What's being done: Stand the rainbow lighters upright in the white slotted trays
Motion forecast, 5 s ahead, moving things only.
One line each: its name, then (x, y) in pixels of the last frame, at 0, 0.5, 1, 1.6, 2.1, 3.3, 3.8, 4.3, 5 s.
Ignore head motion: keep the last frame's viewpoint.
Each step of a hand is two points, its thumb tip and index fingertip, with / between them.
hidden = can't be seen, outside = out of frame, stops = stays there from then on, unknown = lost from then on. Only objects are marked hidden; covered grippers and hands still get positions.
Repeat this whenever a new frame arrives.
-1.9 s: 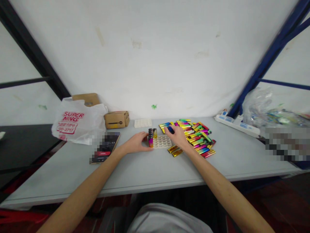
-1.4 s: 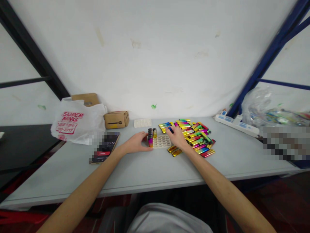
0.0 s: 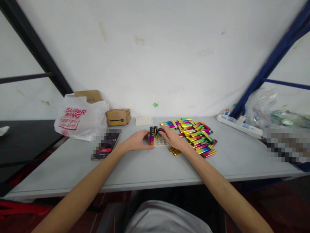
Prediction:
right hand: (159, 132)/(159, 133) (164, 127)/(166, 129) (176, 128)/(174, 128) (171, 131)/(170, 128) (171, 121)/(172, 122) (167, 126)/(174, 133) (168, 127)/(173, 133) (168, 128)/(172, 134) (163, 129)/(164, 131)

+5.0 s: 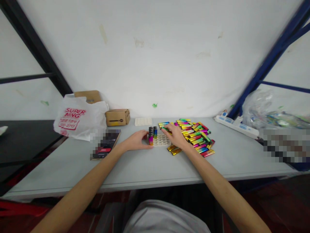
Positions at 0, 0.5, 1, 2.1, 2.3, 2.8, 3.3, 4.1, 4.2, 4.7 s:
green-gold rainbow lighter: (167, 129) (157, 134) stops
blue-gold rainbow lighter: (165, 126) (165, 126) (165, 126) (167, 128) (171, 127) (174, 124) (172, 127) (169, 128) (169, 128) (161, 136)
right hand: (162, 129)/(162, 131) (159, 131)/(160, 135) (155, 135)/(157, 134) (167, 130)/(168, 128) (169, 126)/(169, 127) (171, 120)/(174, 127) (166, 125)/(171, 132) (164, 128)/(165, 130) (163, 128)/(164, 130) (158, 136)/(163, 140)

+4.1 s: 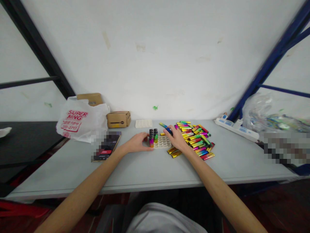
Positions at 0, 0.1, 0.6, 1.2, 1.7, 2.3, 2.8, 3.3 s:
blue-gold rainbow lighter: (169, 130) (169, 130) (161, 138) (156, 137) stops
right hand: (164, 130)/(165, 132) (164, 130)/(164, 132) (158, 138)/(163, 142) (155, 142)/(158, 139) (166, 130)/(163, 125) (168, 129)/(171, 131) (166, 128)/(170, 127) (168, 121)/(170, 121)

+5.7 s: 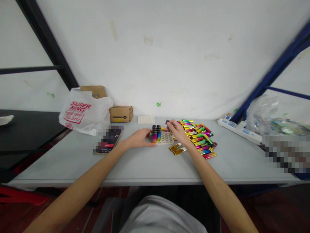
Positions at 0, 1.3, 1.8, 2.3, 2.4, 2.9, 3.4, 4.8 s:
magenta-gold rainbow lighter: (164, 129) (164, 129) (167, 130) (173, 124) (177, 125) (171, 129) (174, 128) (164, 131)

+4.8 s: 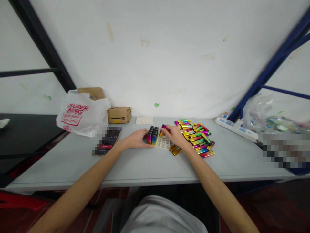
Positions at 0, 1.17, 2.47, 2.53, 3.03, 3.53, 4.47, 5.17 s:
magenta-gold rainbow lighter: hidden (174, 125) (170, 128) (170, 128) (171, 126) (170, 127) (168, 126) (162, 133)
right hand: (161, 129)/(165, 134) (175, 125)/(176, 124) (168, 122)/(170, 131) (168, 122)/(170, 131) (169, 120)/(170, 130) (168, 120)/(167, 129) (167, 121)/(162, 125) (159, 131)/(165, 131)

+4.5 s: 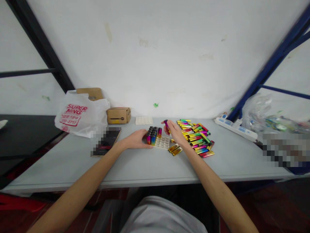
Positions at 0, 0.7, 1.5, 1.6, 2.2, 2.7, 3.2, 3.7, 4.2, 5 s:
magenta-gold rainbow lighter: (167, 126) (161, 133) stops
gold rainbow lighter: hidden hidden hidden hidden (175, 134) (175, 131) (171, 124) (170, 125) (172, 122) (175, 124)
right hand: (167, 121)/(161, 125) (159, 131)/(165, 131) (158, 134)/(164, 135) (158, 135)/(163, 135) (181, 121)/(180, 121) (171, 132)/(177, 134) (168, 125)/(171, 124) (169, 120)/(166, 126) (169, 120)/(171, 128) (171, 124)/(176, 130)

